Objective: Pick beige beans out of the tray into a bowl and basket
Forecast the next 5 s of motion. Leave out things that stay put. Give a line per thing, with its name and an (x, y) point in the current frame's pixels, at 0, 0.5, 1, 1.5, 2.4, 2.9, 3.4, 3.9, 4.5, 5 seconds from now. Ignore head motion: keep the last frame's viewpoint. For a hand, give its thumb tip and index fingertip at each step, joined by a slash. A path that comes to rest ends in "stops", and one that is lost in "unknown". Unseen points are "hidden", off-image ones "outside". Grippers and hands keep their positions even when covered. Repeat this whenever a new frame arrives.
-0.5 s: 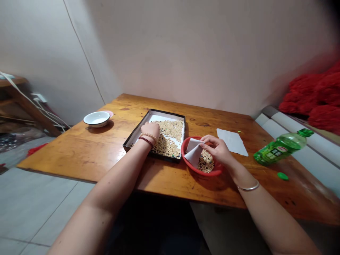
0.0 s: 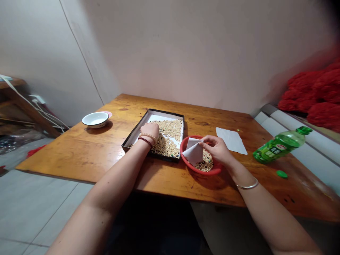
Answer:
left hand: (156, 129)/(156, 130) (189, 138)/(188, 138) (196, 144)/(196, 143) (196, 145)/(196, 144) (196, 143)/(196, 142) (197, 146)/(195, 144) (156, 131)/(155, 130) (156, 132)/(155, 131) (158, 134)/(156, 133) (160, 132)/(159, 132)
right hand: (199, 143)/(199, 144) (199, 142)/(197, 137) (198, 144)/(198, 143) (199, 144)/(199, 143) (198, 144)/(195, 144) (197, 147)/(196, 148) (199, 143)/(202, 146) (200, 141)/(199, 146) (200, 141)/(200, 145) (201, 140)/(200, 143)

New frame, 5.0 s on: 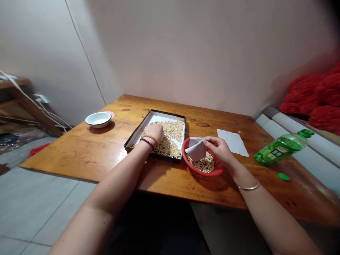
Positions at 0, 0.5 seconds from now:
left hand: (162, 132)/(161, 133) (194, 142)/(194, 141)

